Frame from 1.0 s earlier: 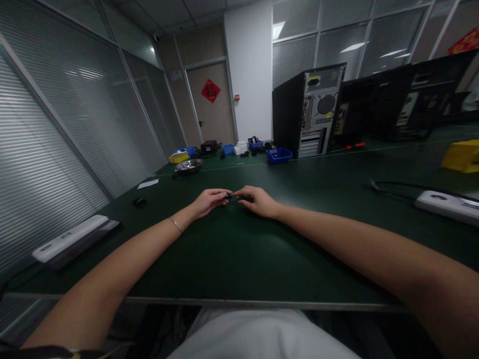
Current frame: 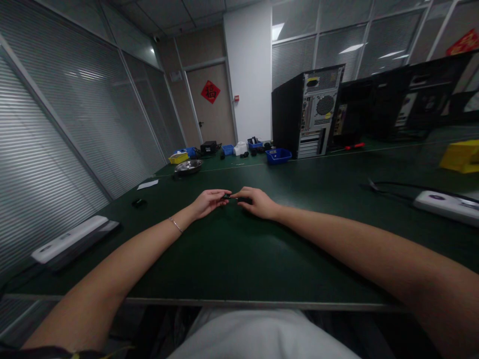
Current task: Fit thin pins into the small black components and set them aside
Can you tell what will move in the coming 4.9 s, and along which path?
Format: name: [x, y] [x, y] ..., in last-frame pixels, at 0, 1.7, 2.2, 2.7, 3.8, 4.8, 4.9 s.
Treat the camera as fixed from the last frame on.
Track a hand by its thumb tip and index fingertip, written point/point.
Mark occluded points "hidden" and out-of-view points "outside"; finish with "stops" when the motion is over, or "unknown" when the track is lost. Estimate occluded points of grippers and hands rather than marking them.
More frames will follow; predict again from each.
left hand: [224, 196]/[230, 192] [196, 178]/[196, 174] unknown

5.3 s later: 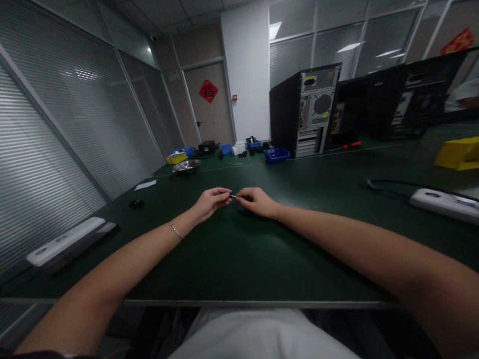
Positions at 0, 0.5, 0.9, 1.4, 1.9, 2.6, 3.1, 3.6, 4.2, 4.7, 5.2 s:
left hand: [229, 196]/[231, 192] [227, 196]/[230, 191] [229, 195]/[230, 191] [228, 198]/[231, 193] [229, 195]/[231, 189] [228, 192]/[227, 186] [228, 194]/[231, 188] [228, 193]/[229, 188] [229, 195]/[230, 190] [228, 195]/[230, 191] [173, 178]/[173, 172]

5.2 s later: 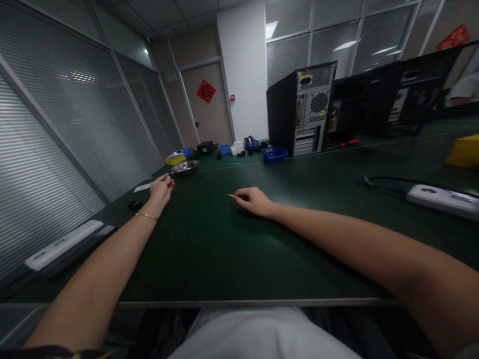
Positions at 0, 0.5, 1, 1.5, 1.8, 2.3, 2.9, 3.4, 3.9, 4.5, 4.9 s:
small black component: hidden [198, 180] [225, 192] [225, 193] [227, 194] [227, 192] [229, 195] [229, 198] [228, 193] stops
left hand: [172, 180]/[171, 174] [193, 179]/[193, 178] [227, 197]/[225, 190] [224, 195]/[225, 189] [228, 200]/[231, 188] [225, 194]/[228, 189] [226, 197]/[230, 192] [227, 198]/[232, 195] [226, 197]/[229, 190] [227, 198]/[231, 193] [226, 195]/[224, 191]

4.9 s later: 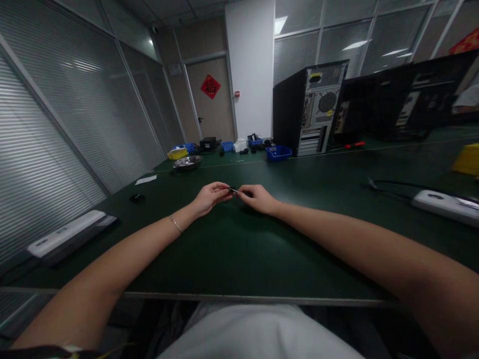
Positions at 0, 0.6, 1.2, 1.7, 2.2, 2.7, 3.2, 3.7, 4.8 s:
left hand: [228, 192]/[227, 188] [230, 198]/[227, 189] [229, 193]/[232, 185] [230, 193]/[232, 185] [231, 194]/[234, 189] [230, 195]/[234, 191] [228, 203]/[235, 199] [228, 197]/[233, 191] [233, 202]/[238, 194]
right hand: [239, 195]/[237, 199] [239, 196]/[233, 194] [238, 195]/[235, 196] [239, 195]/[236, 196] [239, 197]/[236, 198] [240, 194]/[237, 197] [241, 191]/[238, 194] [239, 205]/[232, 200] [238, 198]/[236, 196]

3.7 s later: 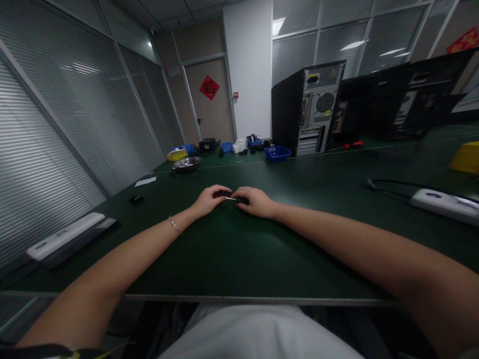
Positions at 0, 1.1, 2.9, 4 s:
right hand: [238, 206]/[231, 200] [238, 198]/[236, 196] [238, 201]/[235, 198] [237, 195]/[233, 194]

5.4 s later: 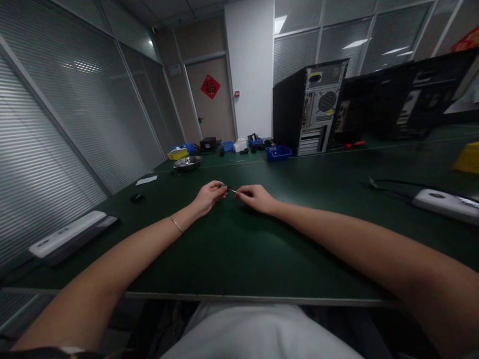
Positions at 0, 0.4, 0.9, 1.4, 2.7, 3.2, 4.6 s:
left hand: [227, 190]/[223, 186] [228, 194]/[223, 185] [228, 190]/[231, 184] [229, 191]/[231, 188] [228, 193]/[231, 190] [225, 187]/[225, 185] [229, 190]/[231, 186]

